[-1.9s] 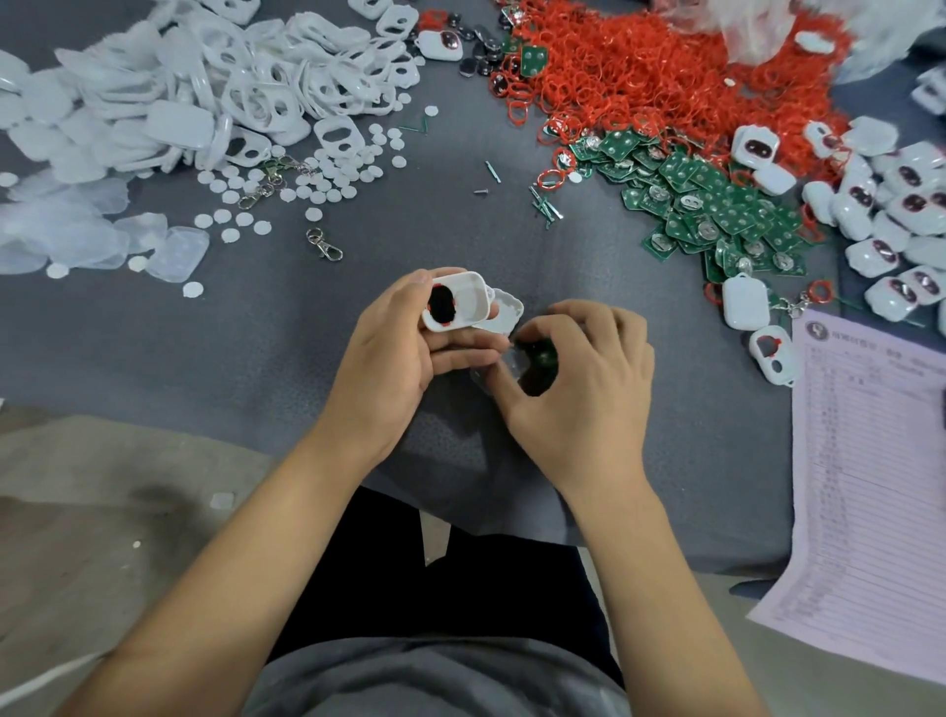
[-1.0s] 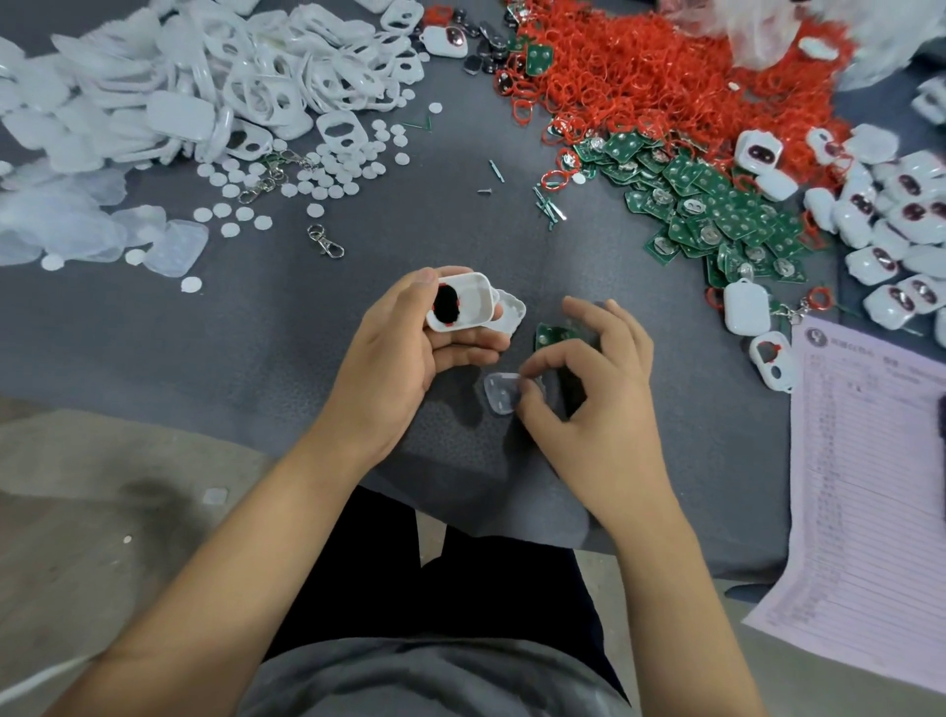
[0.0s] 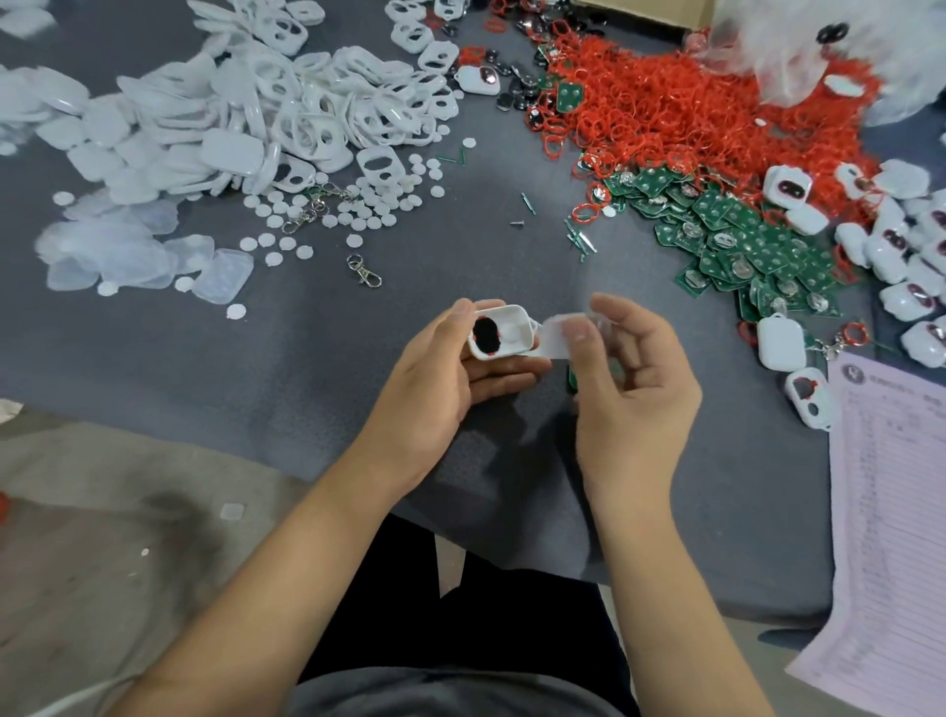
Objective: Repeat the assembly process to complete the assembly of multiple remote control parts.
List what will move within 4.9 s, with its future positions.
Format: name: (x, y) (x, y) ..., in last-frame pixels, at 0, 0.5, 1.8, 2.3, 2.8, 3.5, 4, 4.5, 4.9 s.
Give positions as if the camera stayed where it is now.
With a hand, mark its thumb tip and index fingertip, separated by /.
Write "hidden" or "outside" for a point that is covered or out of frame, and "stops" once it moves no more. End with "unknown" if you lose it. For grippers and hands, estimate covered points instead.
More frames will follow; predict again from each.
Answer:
white front shell with red-rimmed black button: (501, 333) (497, 334) (504, 335) (504, 339) (502, 348) (491, 352) (497, 351) (495, 347) (503, 343)
translucent plastic insert: (571, 336) (499, 328) (502, 335) (504, 342) (504, 348) (489, 351) (499, 351) (495, 347) (503, 343)
green circuit board: (572, 378) (572, 378) (572, 378) (572, 378) (572, 378) (572, 378) (572, 378) (604, 381) (609, 371)
left hand: (458, 303)/(508, 311) (452, 301)/(516, 318) (459, 302)/(519, 311) (478, 331)/(522, 318) (483, 325)/(519, 329) (513, 341)/(515, 340) (505, 337)/(527, 339) (501, 331)/(517, 332) (467, 325)/(519, 321)
right hand: (584, 321)/(597, 304) (524, 313)/(528, 319) (513, 323)/(514, 324) (508, 327)/(519, 319) (580, 320)/(564, 302) (613, 322)/(585, 308) (661, 350)/(634, 340) (563, 379)/(583, 372) (618, 355)/(621, 341)

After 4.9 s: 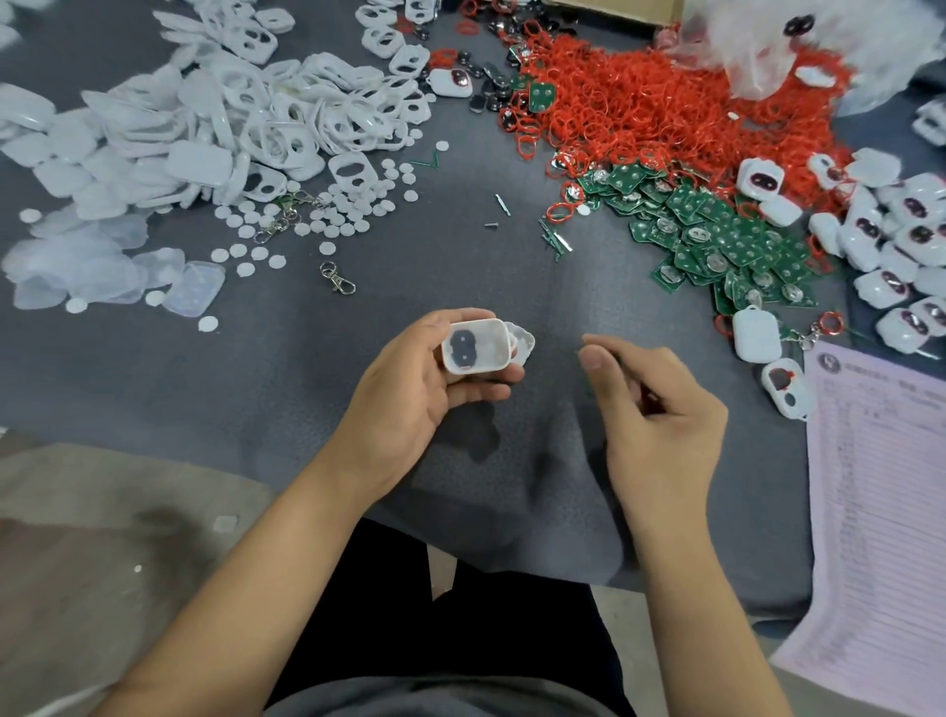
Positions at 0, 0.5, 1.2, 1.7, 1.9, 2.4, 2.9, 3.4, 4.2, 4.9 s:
white front shell with red-rimmed black button: (477, 346) (487, 346) (485, 345) (486, 347) (485, 348) (486, 345) (479, 340) (482, 342) (475, 352) (461, 336)
green circuit board: (576, 371) (578, 354) (483, 343) (485, 345) (484, 346) (485, 345) (478, 340) (480, 342) (473, 352) (459, 338)
left hand: (441, 329)/(493, 323) (446, 331)/(496, 322) (446, 333)/(495, 319) (450, 332)/(499, 320) (449, 330)/(498, 320) (452, 336)/(496, 320) (453, 331)/(477, 315) (451, 332)/(493, 321) (481, 344)/(499, 335) (458, 319)/(479, 313)
right hand: (591, 354)/(592, 339) (607, 352)/(585, 336) (504, 332)/(506, 321) (510, 335)/(506, 323) (505, 337)/(506, 322) (504, 339)/(506, 334) (499, 348)/(497, 324) (494, 348)/(495, 324) (582, 335)/(557, 315) (520, 343)/(538, 323)

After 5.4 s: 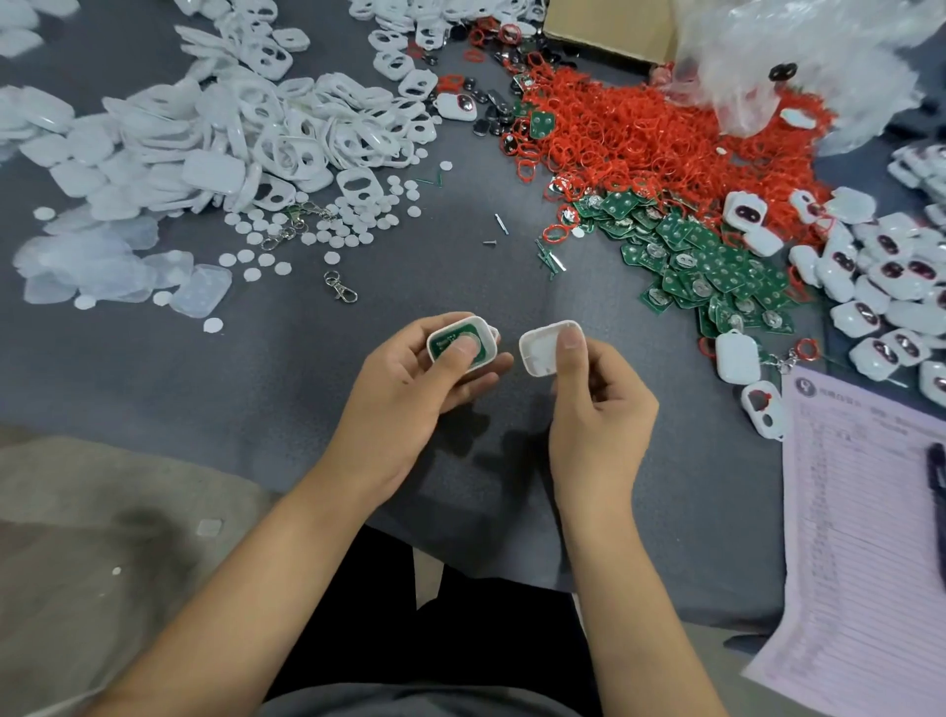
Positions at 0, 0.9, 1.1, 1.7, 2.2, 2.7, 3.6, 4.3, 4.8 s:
white front shell with red-rimmed black button: (463, 344) (474, 347) (480, 352) (483, 356) (471, 350) (476, 351) (478, 344) (501, 350) (499, 345)
green circuit board: (460, 346) (476, 350) (482, 355) (486, 358) hidden hidden hidden hidden hidden
white back cover: (551, 349) (554, 374) (576, 371) (566, 377) (481, 345) (477, 349) (481, 337) (503, 344) (501, 342)
left hand: (463, 340)/(479, 326) (468, 339)/(489, 331) (470, 346)/(490, 341) (475, 353)/(501, 347) (449, 333)/(500, 344) (441, 322)/(496, 333) (467, 336)/(489, 327) (494, 340)/(493, 383) (486, 342)/(502, 330)
right hand: (575, 335)/(545, 353) (538, 373)/(563, 349) (559, 376)/(595, 348) (561, 398)/(583, 373) (484, 374)/(501, 337) (482, 374)/(492, 330) (492, 351)/(485, 336) (513, 354)/(508, 327) (521, 350)/(506, 333)

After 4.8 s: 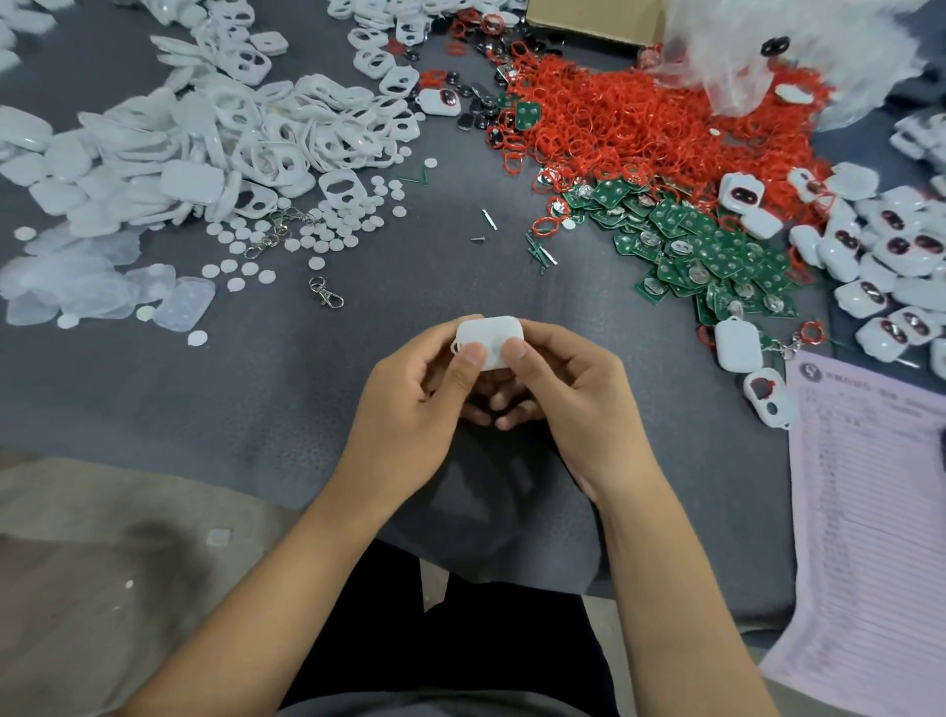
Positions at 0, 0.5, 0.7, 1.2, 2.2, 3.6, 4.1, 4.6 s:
white front shell with red-rimmed black button: (488, 344) (490, 350) (495, 357) (493, 368) (499, 359) hidden hidden hidden
left hand: (474, 342)/(491, 329) (469, 335)/(493, 326) (470, 349)/(491, 331) (495, 373)/(485, 331) (478, 350)/(491, 332) (893, 363)/(918, 394) (600, 341)/(619, 351) (326, 357)/(333, 360)
right hand: (511, 348)/(495, 332) (510, 339)/(488, 325) (516, 343)/(495, 326) (517, 355)/(500, 337) (505, 370)/(503, 325) outside (616, 363)/(618, 360) (395, 342)/(385, 341)

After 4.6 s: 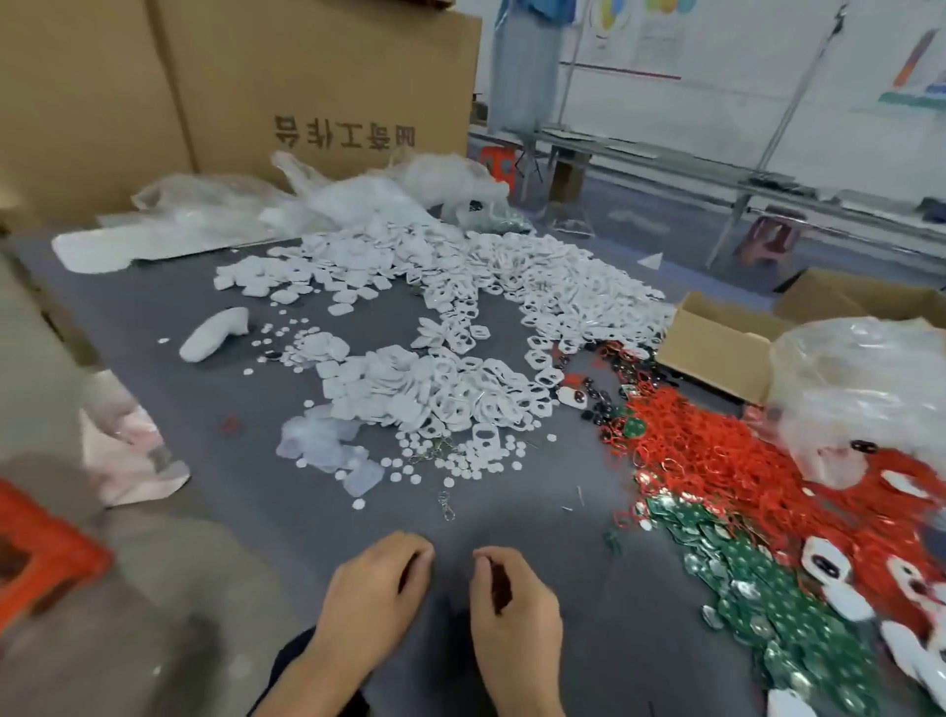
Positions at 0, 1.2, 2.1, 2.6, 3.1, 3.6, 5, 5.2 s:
translucent plastic insert: hidden hidden (375, 433) (394, 434) (432, 435) (453, 445) (644, 694) (641, 698)
left hand: (426, 555)/(429, 559) (336, 457)/(328, 449) (348, 421)/(345, 401) (361, 392)/(357, 398) (430, 395)/(419, 382) (439, 393)/(434, 393) outside/(580, 627) (537, 678)/(562, 627)
right hand: (475, 567)/(469, 564) (342, 455)/(344, 439) (386, 437)/(386, 433) (412, 437)/(407, 428) (444, 432)/(443, 429) (464, 443)/(464, 437) (667, 699)/(659, 685) (666, 702)/(666, 684)

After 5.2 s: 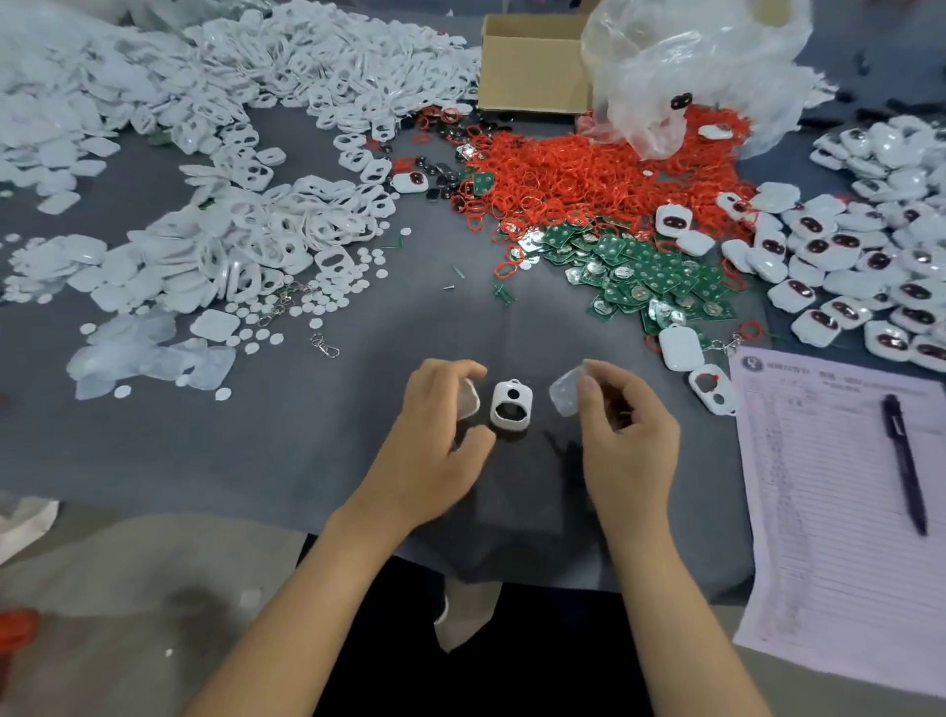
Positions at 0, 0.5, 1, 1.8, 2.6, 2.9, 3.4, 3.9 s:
translucent plastic insert: (569, 390) (558, 389) (558, 380) (565, 418) (553, 414) (554, 414) (553, 396) (554, 407)
white back cover: (466, 399) (450, 395) (440, 367) (454, 435) (471, 402) stops
left hand: (479, 428)/(484, 378) (440, 384)/(447, 364) (443, 388)/(431, 341) (444, 455)/(453, 418) (463, 425)/(465, 401) (468, 444)/(472, 413) unknown
right hand: (588, 381)/(584, 369) (573, 381)/(576, 380) (576, 377)/(579, 388) (566, 448)/(567, 431) (553, 446)/(553, 429) (553, 439)/(554, 431) (545, 426)/(545, 445) (546, 437)/(552, 429)

